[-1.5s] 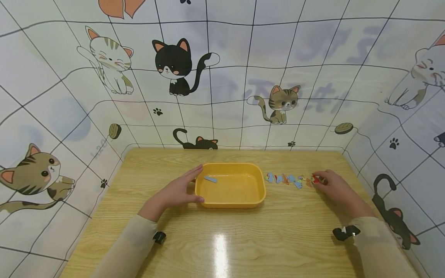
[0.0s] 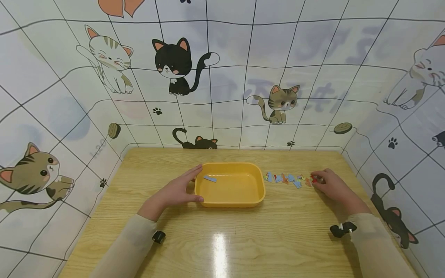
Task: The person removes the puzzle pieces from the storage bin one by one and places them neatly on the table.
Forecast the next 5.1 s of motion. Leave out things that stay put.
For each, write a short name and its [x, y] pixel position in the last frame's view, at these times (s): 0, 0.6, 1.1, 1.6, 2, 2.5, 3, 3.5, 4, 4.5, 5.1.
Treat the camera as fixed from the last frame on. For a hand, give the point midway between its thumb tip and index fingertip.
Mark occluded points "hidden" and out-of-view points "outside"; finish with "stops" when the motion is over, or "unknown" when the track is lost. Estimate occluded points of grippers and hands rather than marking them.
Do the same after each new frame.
right hand: [315, 180] [315, 178] [300, 173] [276, 170] [254, 173] [234, 178] [221, 178] [215, 180] [212, 181] stops

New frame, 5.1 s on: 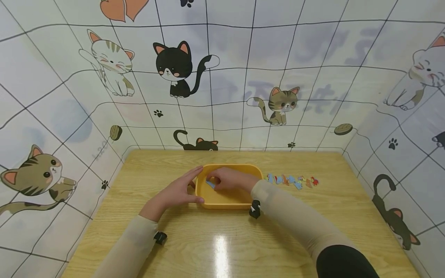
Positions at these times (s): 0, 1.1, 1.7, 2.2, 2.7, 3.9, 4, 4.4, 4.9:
light blue puzzle piece: [211, 184] [215, 188] [227, 185] [241, 177] [259, 172] [304, 170] [307, 171] [317, 175] [324, 180]
right hand: [213, 185] [218, 190] [229, 187] [242, 178] [261, 173] [305, 171] [308, 171] [319, 175] [326, 181]

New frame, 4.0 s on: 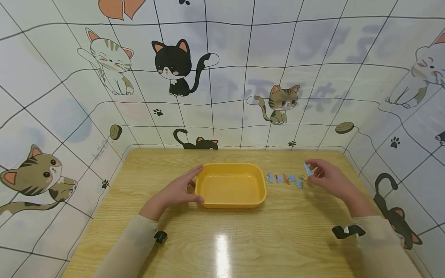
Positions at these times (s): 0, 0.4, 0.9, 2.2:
light blue puzzle piece: [308, 170] [318, 174] [325, 179] [322, 180]
right hand: [309, 170] [320, 174] [327, 180] [325, 181]

